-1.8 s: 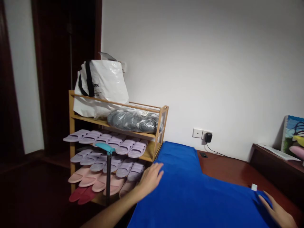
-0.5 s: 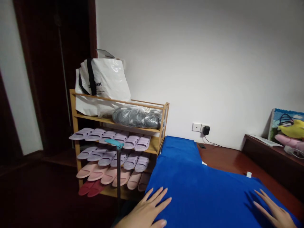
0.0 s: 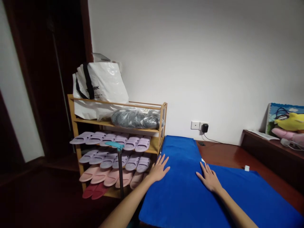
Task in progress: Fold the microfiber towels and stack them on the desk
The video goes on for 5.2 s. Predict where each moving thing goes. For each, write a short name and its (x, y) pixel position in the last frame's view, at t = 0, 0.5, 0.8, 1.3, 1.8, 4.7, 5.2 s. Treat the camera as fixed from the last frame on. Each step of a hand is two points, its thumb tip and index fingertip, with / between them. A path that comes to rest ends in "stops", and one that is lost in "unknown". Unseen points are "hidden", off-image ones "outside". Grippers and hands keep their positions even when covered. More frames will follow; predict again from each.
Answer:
royal blue microfiber towel: (209, 195) (213, 194) (215, 195) (217, 197) (215, 197) (215, 198) (226, 151)
left hand: (170, 165)/(169, 156) (169, 165)/(166, 154) (170, 174)/(170, 163) (171, 177)/(170, 167) (170, 178)/(170, 167) (210, 135)/(209, 135) (195, 110)/(194, 106)
right hand: (196, 170)/(200, 161) (195, 203)/(196, 183) (200, 217)/(200, 192) (215, 173)/(216, 163) (219, 171)/(220, 162) (280, 221)/(285, 208) (286, 133)/(282, 127)

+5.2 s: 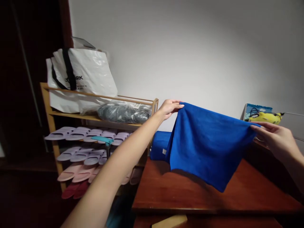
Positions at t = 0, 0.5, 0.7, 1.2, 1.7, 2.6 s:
royal blue microfiber towel: (209, 142) (192, 138) (189, 138) (184, 138) (181, 137) (174, 178)
left hand: (185, 107)/(184, 103) (166, 101)/(163, 101) (162, 102)/(161, 103) (160, 103)/(158, 104) (149, 100)/(149, 105) (147, 138)/(148, 142)

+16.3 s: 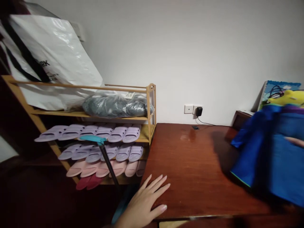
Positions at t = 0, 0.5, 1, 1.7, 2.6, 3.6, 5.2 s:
lighter blue microfiber towel: hidden (234, 146) (231, 145) (188, 168) (177, 196) (205, 189) (206, 192)
left hand: (162, 207)/(171, 186) (161, 206)/(172, 184) (160, 208)/(172, 185) (162, 209)/(171, 187) (173, 218)/(175, 193) (184, 221)/(187, 195) (155, 201)/(159, 182)

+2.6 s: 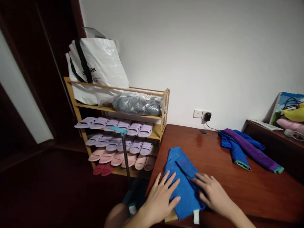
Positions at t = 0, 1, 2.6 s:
lighter blue microfiber towel: (184, 182) (209, 184) (210, 186)
left hand: (180, 198)/(183, 180) (189, 203)/(193, 183) (165, 185)/(170, 170)
right hand: (201, 191)/(193, 178) (239, 175)/(238, 171) (217, 177)/(214, 166)

